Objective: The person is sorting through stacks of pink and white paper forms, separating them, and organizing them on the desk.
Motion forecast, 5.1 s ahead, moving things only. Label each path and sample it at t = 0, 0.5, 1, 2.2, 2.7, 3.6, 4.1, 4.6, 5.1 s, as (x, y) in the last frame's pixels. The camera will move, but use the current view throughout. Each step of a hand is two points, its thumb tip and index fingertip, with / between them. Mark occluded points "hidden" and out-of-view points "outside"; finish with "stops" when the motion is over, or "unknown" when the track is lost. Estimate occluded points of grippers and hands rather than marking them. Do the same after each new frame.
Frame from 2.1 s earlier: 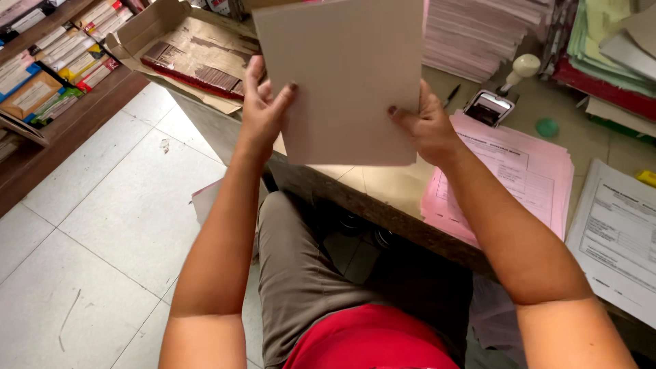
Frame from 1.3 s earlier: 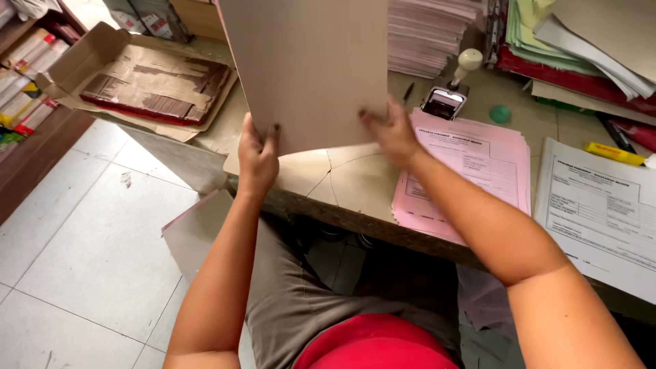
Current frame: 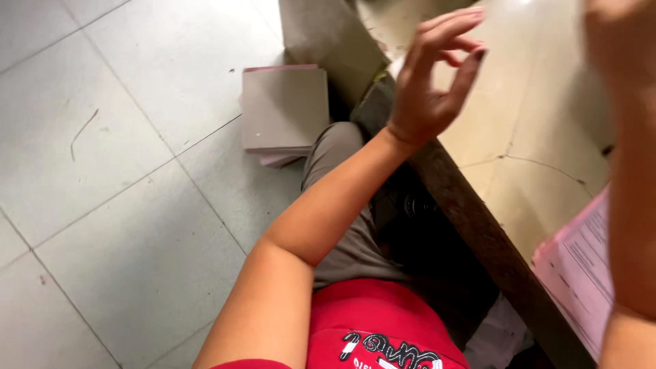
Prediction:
thick stack of pink and white forms: (285, 109) (285, 109) (281, 96) (268, 11) outside outside outside (654, 110) outside
left hand: (473, 56)/(470, 26) (306, 145)/(308, 119) (324, 138)/(329, 131) (236, 32)/(214, 4) outside (522, 67)/(526, 29) (513, 86)/(509, 65) (517, 84)/(505, 58) (605, 22)/(523, 47)
right hand: outside/(561, 22) (412, 11)/outside (408, 14)/outside (402, 19)/outside outside outside outside unknown

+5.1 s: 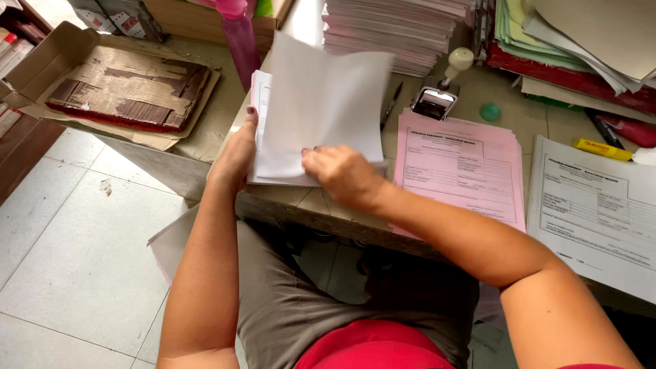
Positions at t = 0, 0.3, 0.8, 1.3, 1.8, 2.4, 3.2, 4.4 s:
thick stack of pink and white forms: (308, 178) (306, 182) (312, 184) (312, 187) (332, 186) stops
bundle of forms with blank white cover: (323, 108) (310, 127) (313, 128) (310, 125) (294, 66) (303, 126) (274, 62) (245, 61)
left hand: (264, 106)/(267, 128) (279, 145)/(265, 123) (266, 146)/(263, 126) (267, 147)/(264, 127) (262, 107)/(237, 91) (265, 124)/(254, 108) (228, 81)/(214, 67) (261, 72)/(249, 63)
right hand: (309, 165)/(308, 163) (326, 148)/(324, 134) (368, 109)/(367, 94) (355, 97)/(360, 83) (341, 50)/(339, 26) (352, 111)/(351, 96) (347, 52)/(343, 23) (313, 97)/(302, 72)

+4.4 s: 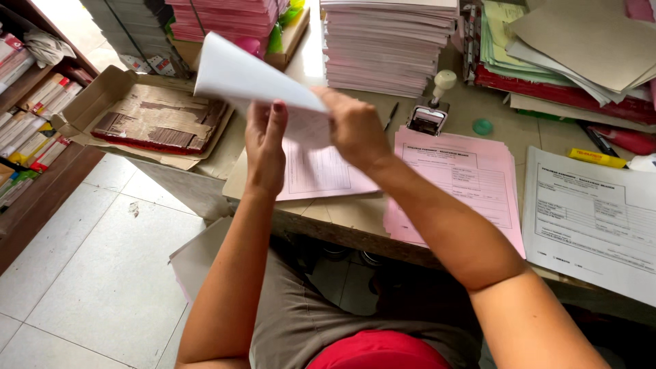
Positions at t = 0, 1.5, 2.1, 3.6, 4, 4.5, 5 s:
bundle of forms with blank white cover: (261, 87) outside outside hidden hidden hidden hidden
pink form sheet: (323, 164) (323, 164) (323, 164) (330, 157) (326, 142) (325, 160) (327, 163)
left hand: (274, 95)/(265, 89) (311, 137)/(311, 138) (313, 139)/(311, 138) (302, 131)/(303, 107) (287, 151)/(283, 144) (321, 153)/(326, 127) (297, 126)/(287, 108)
right hand: (321, 116)/(310, 95) outside outside (351, 116)/(346, 106) (344, 124)/(344, 93) (335, 160)/(328, 136) (351, 140)/(345, 117)

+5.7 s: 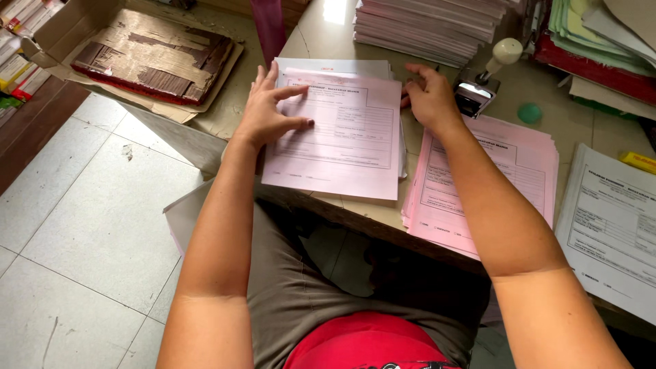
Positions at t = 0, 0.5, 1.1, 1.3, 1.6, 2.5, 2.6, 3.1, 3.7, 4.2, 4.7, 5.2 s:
pink form sheet: (335, 133) (332, 123) (319, 72) (313, 51) (313, 41) (460, 201) stops
bundle of pink forms: hidden (335, 118) (317, 66) (313, 45) (310, 39) (323, 34) (307, 11) hidden hidden hidden hidden hidden
white form sheet: hidden hidden (352, 159) (352, 159) (352, 159) (352, 159) (352, 159) (352, 159) (329, 123) (350, 127) (351, 120) (345, 124)
left hand: (311, 123)/(310, 87) (304, 113)/(305, 92) (270, 65)/(248, 37) (275, 62)/(271, 49) (284, 54)/(285, 51) (288, 74)/(286, 74) (275, 49)/(277, 52) (325, 102)/(326, 96) (360, 129)/(342, 94) (319, 109)/(312, 106) (348, 127)/(333, 94) (306, 102)/(272, 65)
right hand: (411, 82)/(405, 66) (400, 88)/(402, 73) (376, 75)/(368, 57) (381, 71)/(376, 60) (351, 82)/(395, 25) (373, 93)/(365, 90) (391, 52)/(388, 46) unknown

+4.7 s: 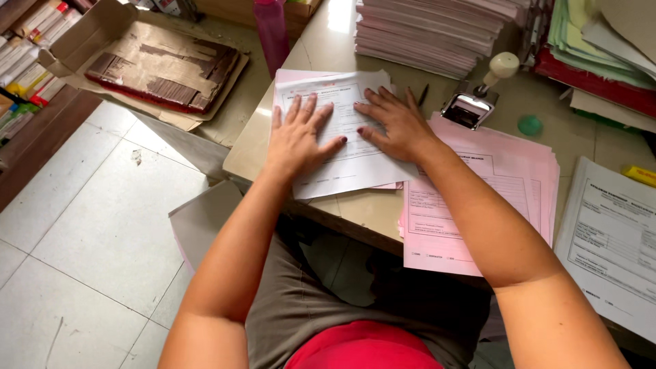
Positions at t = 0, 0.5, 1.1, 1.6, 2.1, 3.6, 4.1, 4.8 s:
pink form sheet: (456, 210) (456, 210) (456, 210) (456, 210) (456, 210) (456, 210) (489, 208) (495, 213)
white form sheet: (343, 133) (339, 137) (333, 136) (324, 139) (350, 103) hidden hidden hidden
left hand: (346, 138)/(333, 105) (307, 112)/(274, 76) (274, 107)/(266, 80) (269, 103)/(265, 82) (258, 105)/(254, 81) (288, 120)/(279, 89) (286, 120)/(281, 83) (280, 121)/(285, 86)
right hand: (360, 130)/(355, 108) (358, 132)/(356, 110) (341, 187)/(322, 171) (351, 186)/(346, 184) (413, 87)/(419, 74) (336, 180)/(325, 153) (449, 184)/(445, 148) (398, 116)/(408, 92)

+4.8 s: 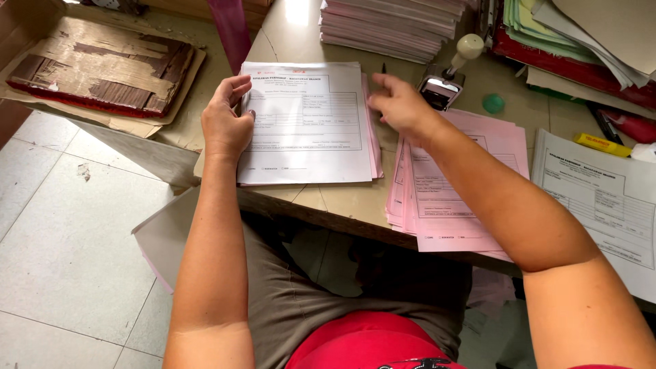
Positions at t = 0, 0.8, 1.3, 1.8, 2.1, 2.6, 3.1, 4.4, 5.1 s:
bundle of forms with white printed top: (304, 123) (302, 123) (277, 82) (300, 98) (301, 124) (298, 124) (299, 126) (311, 88) (285, 82)
left hand: (248, 115)/(250, 77) (243, 120)/(249, 83) (218, 69)/(198, 56) (259, 100)/(256, 95) (267, 129)/(261, 115) (266, 131)/(261, 106) (264, 130)/(260, 108) (263, 91)/(232, 56) (258, 70)/(248, 59)
right hand: (369, 102)/(375, 77) (341, 109)/(337, 96) (337, 74)/(333, 53) (335, 93)/(330, 81) (354, 94)/(349, 88) (365, 80)/(360, 69) (347, 76)/(354, 85) (358, 74)/(355, 62) (308, 96)/(356, 33)

